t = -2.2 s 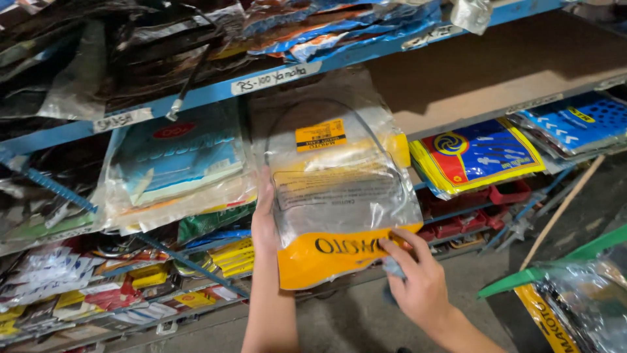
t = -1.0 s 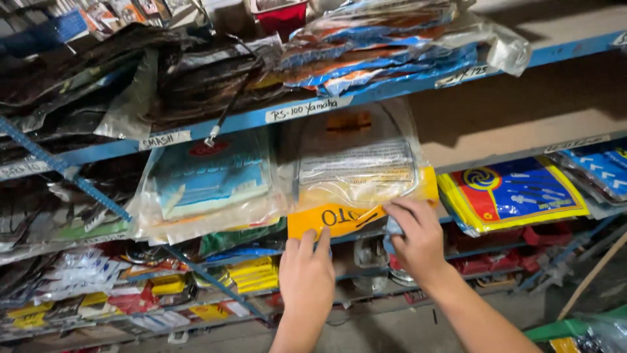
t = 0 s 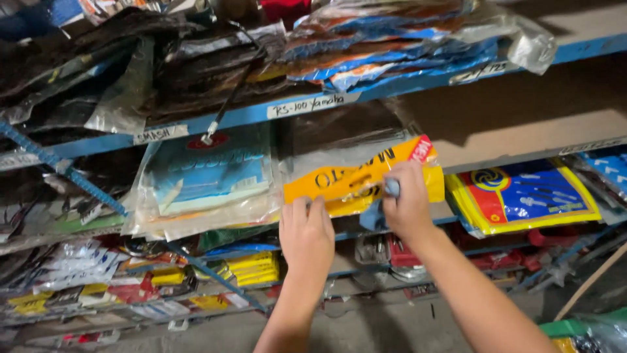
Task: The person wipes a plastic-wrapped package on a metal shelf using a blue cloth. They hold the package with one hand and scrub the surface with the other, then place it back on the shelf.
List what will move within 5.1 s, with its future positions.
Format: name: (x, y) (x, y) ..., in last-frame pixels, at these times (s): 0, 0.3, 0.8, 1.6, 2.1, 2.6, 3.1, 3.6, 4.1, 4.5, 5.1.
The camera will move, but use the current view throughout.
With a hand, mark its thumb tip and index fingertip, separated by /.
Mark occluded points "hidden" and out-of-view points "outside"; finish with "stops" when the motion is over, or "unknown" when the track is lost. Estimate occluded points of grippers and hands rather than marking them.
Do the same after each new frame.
clear Makoto cable package with orange header: (351, 157) (348, 152) (343, 148) (374, 140) stops
clear Makoto cable package with orange header: (602, 331) (602, 331) (602, 331) (602, 331) (602, 331) (602, 331) outside outside outside (604, 308) (611, 310)
blue cloth: (379, 207) (378, 205) (383, 211) (425, 249) (554, 283) outside outside outside outside outside outside
left hand: (321, 205)/(323, 198) (321, 199)/(323, 193) (319, 200)/(322, 195) (410, 235)/(397, 211) (538, 278)/(541, 278) (616, 343)/(613, 341) outside outside (618, 312)/(622, 313) (585, 295)/(587, 289) (546, 334)/(561, 329)
right hand: (384, 178)/(383, 176) (380, 177)/(380, 170) (381, 185)/(377, 171) (421, 199)/(430, 191) (554, 289)/(563, 271) outside outside outside outside outside outside

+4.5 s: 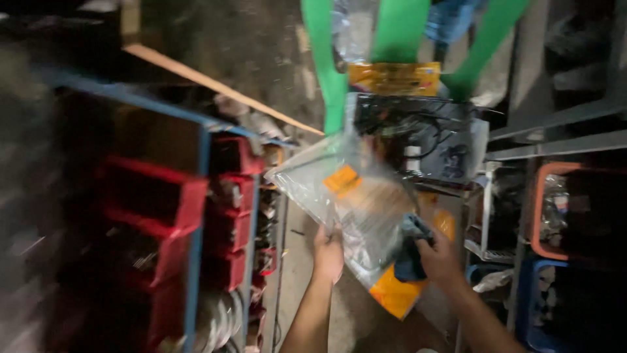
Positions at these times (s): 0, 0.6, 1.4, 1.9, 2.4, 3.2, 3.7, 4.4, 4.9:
clear Makoto cable package with orange header: (362, 214) (332, 328) outside hidden outside outside outside outside outside
blue cloth: (411, 247) outside outside hidden hidden outside hidden hidden hidden
left hand: (341, 227)/(339, 213) outside outside unknown
right hand: (416, 241)/(411, 224) outside/(434, 310) outside unknown

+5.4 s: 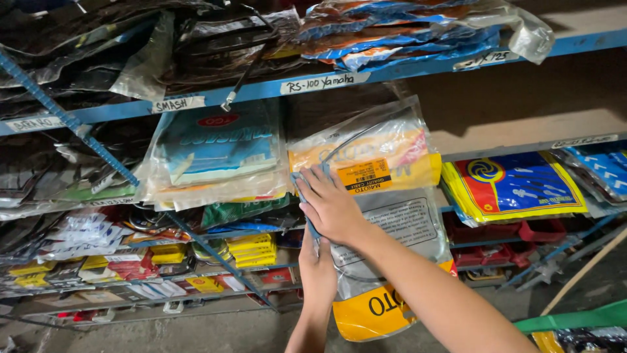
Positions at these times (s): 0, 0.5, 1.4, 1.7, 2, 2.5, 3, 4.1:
clear Makoto cable package with orange header: (374, 216) (373, 219) (369, 195) (374, 188) (372, 198) (370, 205) (381, 200) (367, 195)
blue cloth: (308, 194) (376, 151) (332, 236) (336, 240) (361, 233) (421, 202) (328, 214) (366, 138)
left hand: (325, 240)/(318, 217) (322, 240)/(321, 230) (338, 251)/(345, 236) (333, 246)/(346, 230) (328, 247)/(347, 235) (325, 243)/(345, 227) (331, 245)/(337, 228) (331, 233)/(314, 212)
right hand: (302, 205)/(299, 179) (370, 154)/(376, 128) (332, 254)/(323, 226) (341, 264)/(330, 233) (369, 248)/(356, 218) (421, 206)/(426, 180) (330, 234)/(320, 210) (364, 143)/(370, 129)

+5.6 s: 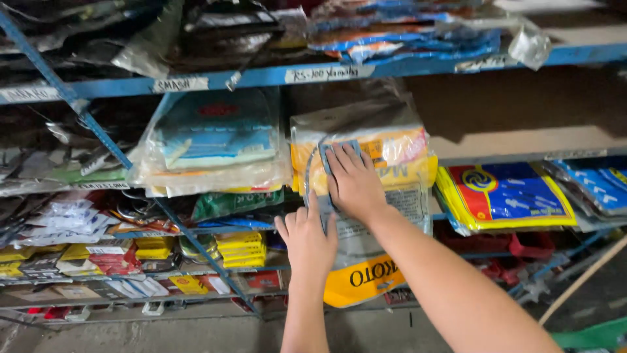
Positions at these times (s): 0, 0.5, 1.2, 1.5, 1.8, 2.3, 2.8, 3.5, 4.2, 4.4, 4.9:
clear Makoto cable package with orange header: (362, 201) (366, 202) (362, 204) (367, 197) (370, 211) (363, 204) (366, 211) (377, 201) (371, 197) stops
blue cloth: (335, 159) (338, 162) (345, 173) (350, 170) (384, 185) (374, 179) (381, 180) (392, 172) (399, 172) (363, 176) (396, 173)
left hand: (333, 216)/(311, 193) (336, 216)/(324, 180) (332, 236)/(319, 179) (337, 232)/(325, 178) (345, 241)/(338, 188) (352, 222)/(332, 182) (355, 223)/(335, 184) (357, 203)/(338, 180) (350, 204)/(338, 179) stops
right hand: (328, 174)/(327, 150) (334, 178)/(331, 154) (341, 180)/(342, 157) (345, 189)/(349, 161) (377, 202)/(378, 176) (367, 192)/(368, 169) (375, 199)/(379, 175) (377, 190)/(385, 168) (387, 188)/(391, 170) (348, 192)/(349, 174) (387, 184)/(387, 163)

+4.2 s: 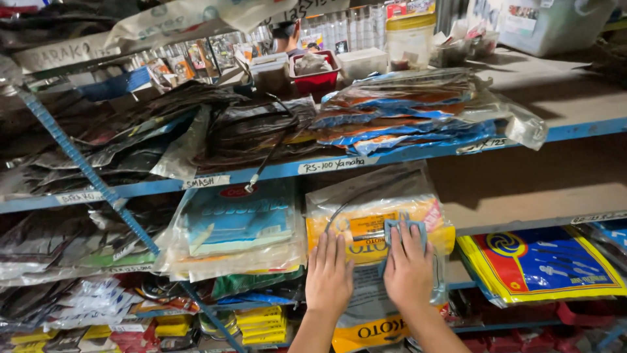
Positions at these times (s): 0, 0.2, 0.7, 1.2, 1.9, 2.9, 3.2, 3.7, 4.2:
blue cloth: (402, 231) (363, 236) (398, 233) (411, 233) (397, 228) (388, 222) (369, 229) (390, 218) (361, 231)
left hand: (352, 263)/(340, 237) (350, 265)/(339, 238) (350, 261)/(340, 237) (349, 262)/(342, 238) (346, 260)/(337, 235) (345, 255)/(339, 231) (344, 254)/(338, 229) (342, 249)/(339, 226) (346, 253)/(343, 230)
right hand: (390, 248)/(394, 229) (348, 253)/(348, 234) (389, 244)/(388, 222) (405, 243)/(408, 225) (387, 243)/(393, 221) (384, 236)/(383, 214) (379, 245)/(360, 233) (384, 236)/(378, 216) (354, 252)/(351, 230)

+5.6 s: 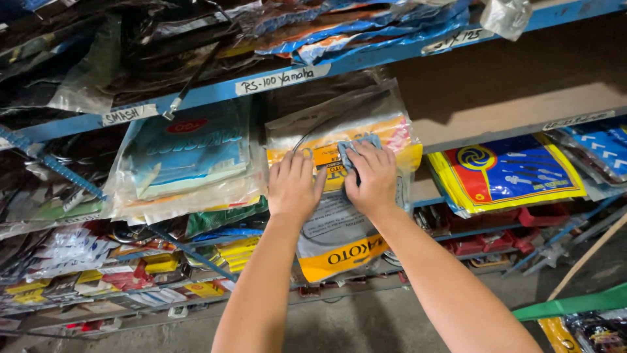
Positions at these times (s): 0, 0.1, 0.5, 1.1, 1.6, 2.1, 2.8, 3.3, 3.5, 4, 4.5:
clear Makoto cable package with orange header: (341, 181) (339, 183) (335, 186) (333, 177) (337, 171) (336, 172) (326, 170) (329, 164) (326, 166) (329, 163) (331, 165)
blue cloth: (355, 152) (350, 154) (346, 157) (346, 155) (326, 152) (353, 147) (342, 149) (328, 144) (340, 145) (346, 143) (336, 146)
left hand: (329, 169)/(309, 156) (322, 160)/(306, 159) (308, 155)/(304, 157) (307, 155)/(303, 156) (306, 154)/(302, 158) (300, 153)/(296, 158) (297, 148)/(294, 153) (300, 182)/(283, 155) (296, 179)/(282, 151) stops
right hand: (350, 166)/(345, 150) (347, 166)/(342, 150) (345, 168)/(338, 150) (342, 169)/(339, 150) (322, 169)/(313, 154) (347, 156)/(345, 138) (331, 159)/(332, 140) (321, 165)/(312, 147) (343, 160)/(335, 136) (342, 159)/(335, 137) (330, 159)/(324, 140)

